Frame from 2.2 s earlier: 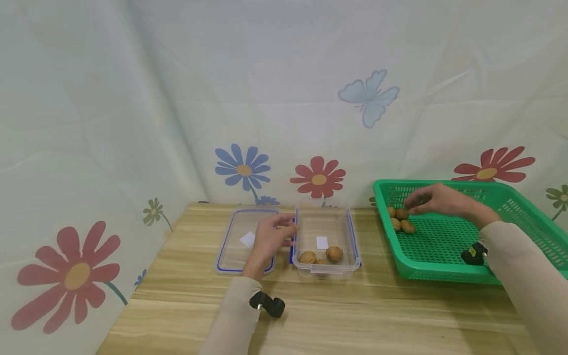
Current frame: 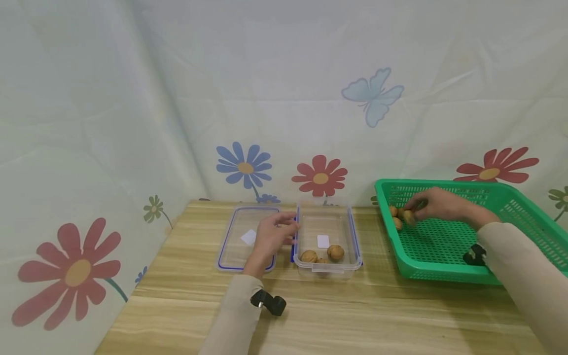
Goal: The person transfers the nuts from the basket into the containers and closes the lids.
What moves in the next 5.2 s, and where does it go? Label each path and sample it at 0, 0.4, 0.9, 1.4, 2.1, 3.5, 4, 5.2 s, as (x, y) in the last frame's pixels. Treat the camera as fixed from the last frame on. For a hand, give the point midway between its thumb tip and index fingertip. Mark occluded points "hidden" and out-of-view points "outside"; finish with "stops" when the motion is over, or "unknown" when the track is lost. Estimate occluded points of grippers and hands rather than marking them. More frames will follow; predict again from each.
light brown walnut: (409, 217) (406, 200) (384, 193) (348, 217) (326, 236) (320, 251) stops
right hand: (398, 214) (396, 199) (375, 194) (342, 217) (319, 235) (316, 244) (321, 234) (380, 183)

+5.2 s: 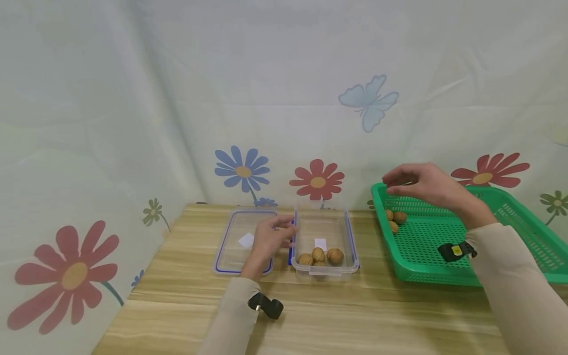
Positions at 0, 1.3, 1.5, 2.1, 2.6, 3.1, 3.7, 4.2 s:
brown walnut: (400, 217) (400, 217) (400, 217) (401, 218) (402, 218) (402, 206) (387, 189) (365, 192)
right hand: (377, 187) (390, 204) (390, 208) (391, 216) (392, 214) (394, 203) (377, 189) (358, 192)

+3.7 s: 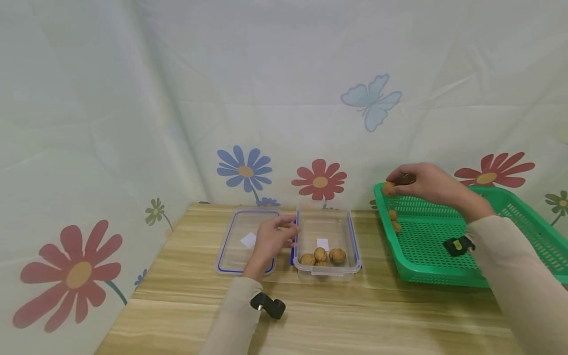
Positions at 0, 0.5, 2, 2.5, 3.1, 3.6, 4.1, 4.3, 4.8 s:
brown walnut: (389, 189) (366, 192) (318, 226) (315, 233) (312, 240) (309, 244) (308, 245) stops
right hand: (379, 189) (360, 191) (313, 223) (310, 230) (305, 237) stops

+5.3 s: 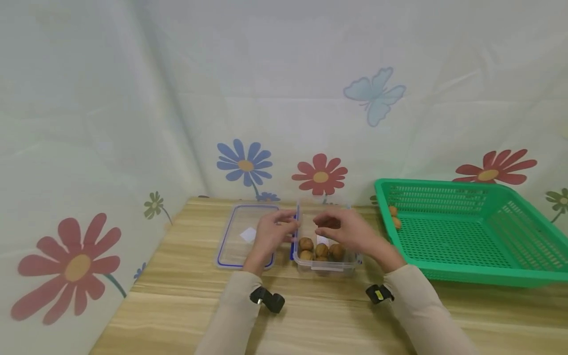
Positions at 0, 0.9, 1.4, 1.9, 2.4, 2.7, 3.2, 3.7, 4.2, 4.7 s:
right hand: (309, 226) (354, 192) (374, 182) (384, 184) (387, 193) (387, 200) (387, 210) (385, 216) (388, 221) (389, 223)

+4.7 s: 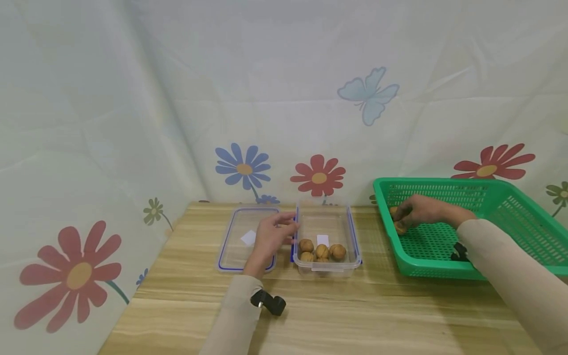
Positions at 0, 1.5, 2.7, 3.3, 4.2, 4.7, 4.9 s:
brown walnut: (400, 227) (390, 194) (342, 236) (337, 253) (338, 258) (339, 263) (339, 263)
right hand: (389, 222) (381, 193) (335, 234) (330, 250) (329, 255) (332, 251) (336, 244)

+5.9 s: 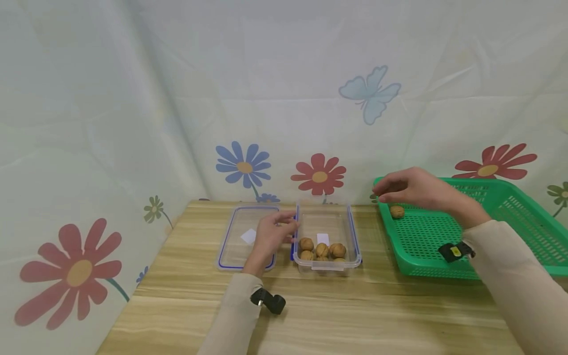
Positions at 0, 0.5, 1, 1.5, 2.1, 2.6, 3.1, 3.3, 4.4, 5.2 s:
brown walnut: (397, 212) (397, 212) (397, 212) (397, 212) (397, 212) (398, 213) (401, 216) (401, 216) (397, 195) (369, 188)
right hand: (367, 197) (378, 192) (383, 196) (387, 201) (388, 208) (389, 210) (390, 213) (391, 213) (388, 193) (360, 188)

